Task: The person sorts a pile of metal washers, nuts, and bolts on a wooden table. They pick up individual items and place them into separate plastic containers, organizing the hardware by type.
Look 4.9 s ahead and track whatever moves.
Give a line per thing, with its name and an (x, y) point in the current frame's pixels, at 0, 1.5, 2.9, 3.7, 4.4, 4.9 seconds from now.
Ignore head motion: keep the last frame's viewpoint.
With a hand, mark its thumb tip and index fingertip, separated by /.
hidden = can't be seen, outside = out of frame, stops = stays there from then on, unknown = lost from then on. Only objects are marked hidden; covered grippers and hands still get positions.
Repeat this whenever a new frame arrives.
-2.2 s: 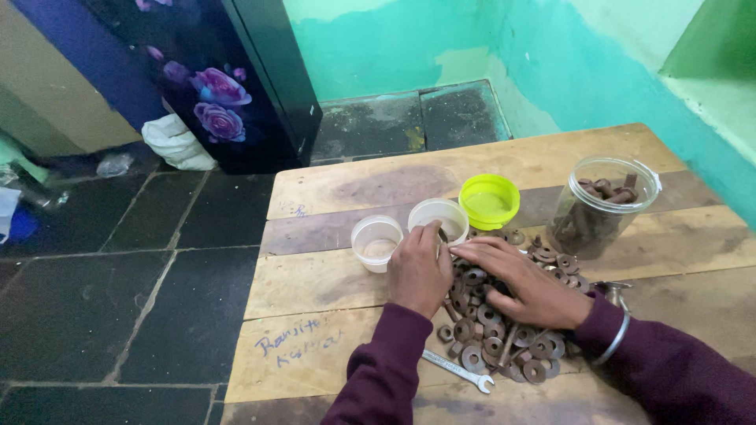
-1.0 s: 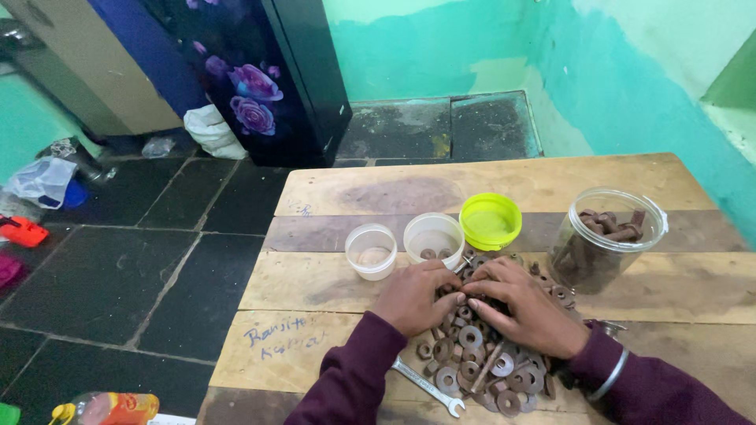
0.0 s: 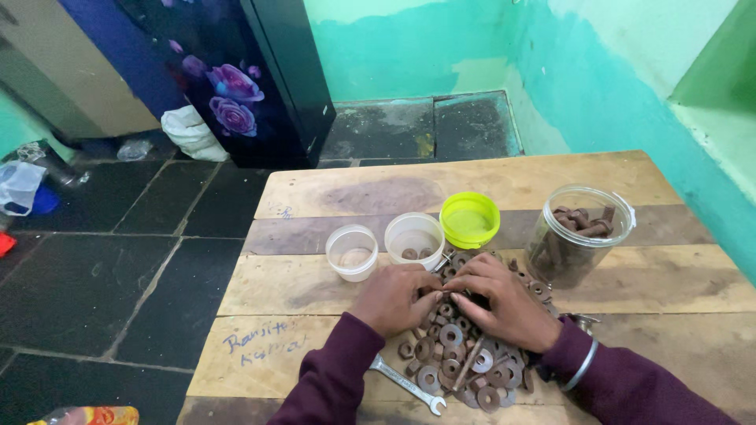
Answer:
small rusty washer: (442, 290) (426, 254) hidden hidden hidden hidden
small rusty washer: hidden hidden (441, 295) (426, 257) hidden hidden
left hand: (439, 297)/(437, 288) (419, 268)/(425, 249) (435, 305)/(437, 299) (417, 268)/(419, 258) (415, 263)/(415, 256) (442, 308)/(440, 297)
right hand: (457, 301)/(451, 288) (442, 308)/(433, 253) (455, 308)/(452, 294) (461, 300)/(432, 257) (461, 290)/(429, 256) (463, 306)/(453, 299)

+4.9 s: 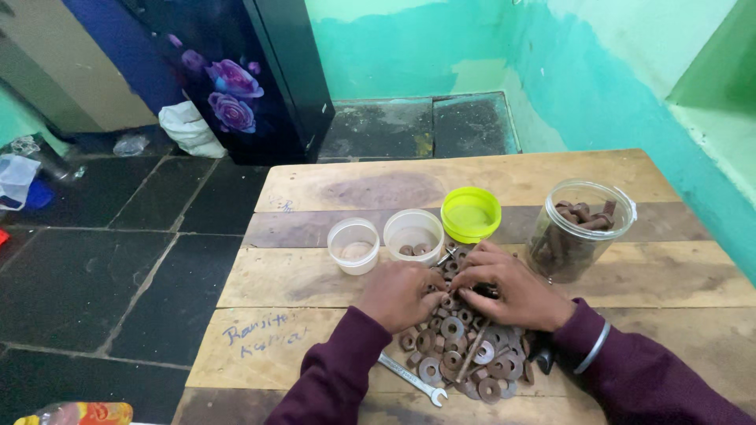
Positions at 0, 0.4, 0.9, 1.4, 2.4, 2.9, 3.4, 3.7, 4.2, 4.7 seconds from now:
small rusty washer: hidden (452, 284) (440, 254) (420, 244) hidden hidden hidden hidden hidden hidden
small rusty washer: hidden hidden hidden hidden hidden (429, 309) (428, 261) (423, 248) hidden hidden
left hand: (444, 298)/(443, 288) (448, 293)/(446, 284) (432, 265)/(433, 258) (414, 252)/(416, 243) (419, 319)/(422, 300) (419, 314)/(421, 306) (417, 282)/(421, 267) (413, 274)/(417, 249) (413, 275)/(414, 241) (420, 307)/(422, 281)
right hand: (465, 296)/(456, 289) (463, 294)/(460, 285) (462, 286)/(445, 263) (442, 291)/(425, 249) (438, 324)/(440, 306) (437, 318)/(434, 306) (441, 295)/(435, 268) (436, 298)/(428, 254) (431, 286)/(422, 244) (439, 305)/(433, 285)

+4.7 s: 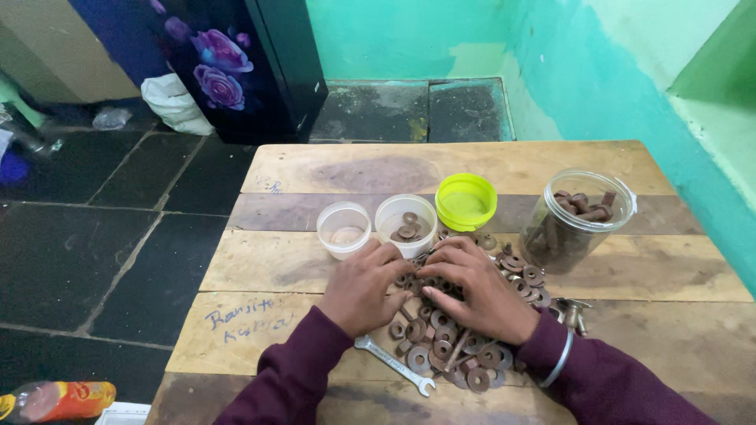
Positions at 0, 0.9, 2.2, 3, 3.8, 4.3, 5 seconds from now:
small rusty washer: hidden (419, 287) (417, 260) (411, 228) hidden hidden hidden
small rusty washer: hidden hidden hidden hidden (417, 291) (416, 285) (422, 244)
left hand: (408, 296)/(412, 270) (414, 294)/(410, 285) (414, 269)/(411, 258) (409, 269)/(403, 221) (415, 312)/(405, 293) (411, 293)/(409, 284) (408, 270)/(415, 241)
right hand: (428, 295)/(423, 274) (428, 302)/(425, 285) (429, 292)/(421, 257) (419, 285)/(416, 229) (431, 301)/(423, 283) (430, 300)/(423, 282) (430, 286)/(425, 244)

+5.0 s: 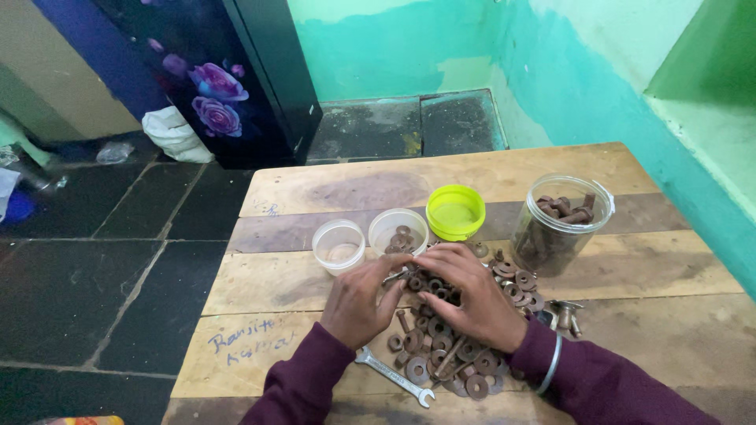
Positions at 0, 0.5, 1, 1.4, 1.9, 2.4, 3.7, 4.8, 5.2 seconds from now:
small rusty washer: (413, 257) (404, 245) hidden hidden hidden hidden hidden hidden hidden
small rusty washer: hidden hidden hidden hidden (441, 281) (436, 278) (415, 249) hidden hidden
left hand: (401, 283)/(406, 255) (400, 291)/(397, 237) (402, 287)/(401, 246) (412, 296)/(415, 282) (423, 304)/(431, 280) (418, 301)/(431, 275) (410, 285)/(408, 250) (420, 298)/(422, 270) (424, 303)/(428, 278)
right hand: (424, 299)/(416, 257) (417, 312)/(409, 252) (434, 290)/(421, 257) (448, 286)/(436, 276) (450, 288)/(449, 280) (444, 289)/(444, 280) (430, 291)/(418, 243) (458, 269)/(444, 249) (455, 264)/(452, 248)

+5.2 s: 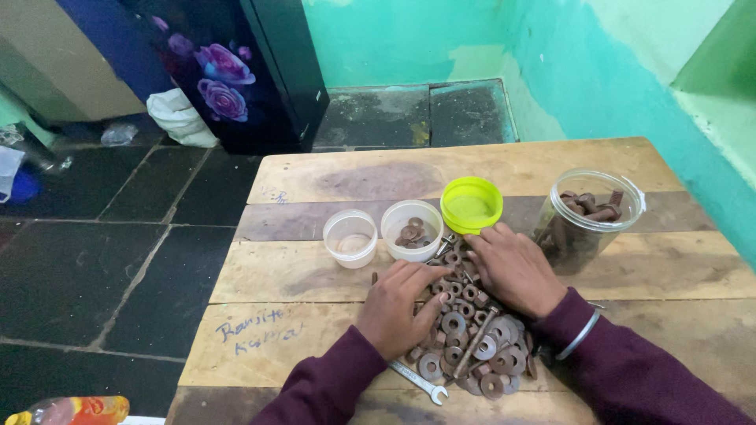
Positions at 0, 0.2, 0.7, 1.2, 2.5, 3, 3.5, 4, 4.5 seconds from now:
small rusty washer: hidden (464, 249) (448, 262) (426, 232) hidden hidden hidden hidden hidden
gray metal washer: (454, 323) (454, 323) (454, 323) (454, 323) (455, 318) (454, 317) (446, 283) (427, 236) hidden
left hand: (442, 297)/(446, 272) (443, 297)/(447, 272) (436, 293)/(440, 255) (423, 274)/(420, 234) (447, 327)/(443, 309) (444, 328)/(444, 310) (438, 291)/(439, 278) (419, 276)/(422, 243) (423, 279)/(423, 242)
right hand: (472, 258)/(469, 242) (470, 259)/(470, 242) (464, 267)/(458, 259) (452, 277)/(436, 231) (463, 322)/(458, 304) (464, 324)/(463, 315) (457, 291)/(454, 279) (443, 293)/(437, 237) (445, 289)/(434, 238)

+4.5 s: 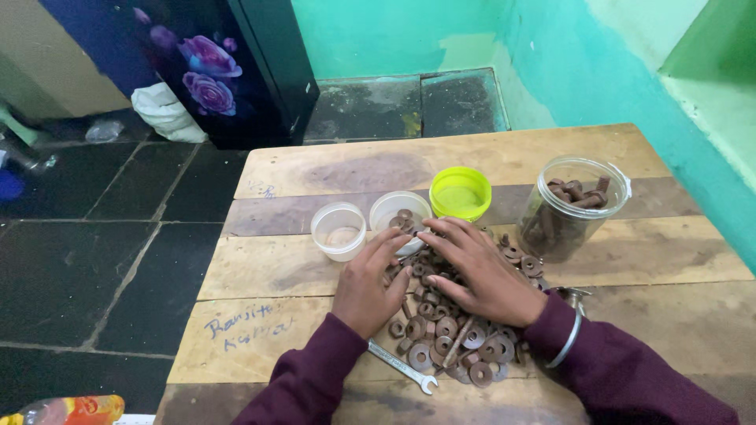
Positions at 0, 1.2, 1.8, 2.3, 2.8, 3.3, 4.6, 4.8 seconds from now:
left hand: (408, 272)/(407, 234) (434, 323)/(429, 311) (437, 334)/(433, 316) (438, 344)/(434, 321) (441, 343)/(434, 324) (437, 318)/(436, 310) (414, 282)/(413, 236) (429, 299)/(421, 279)
right hand: (430, 281)/(419, 230) (457, 328)/(456, 315) (458, 335)/(456, 327) (459, 339)/(457, 327) (459, 341)/(462, 334) (451, 314)/(459, 306) (441, 291)/(428, 261) (448, 311)/(451, 297)

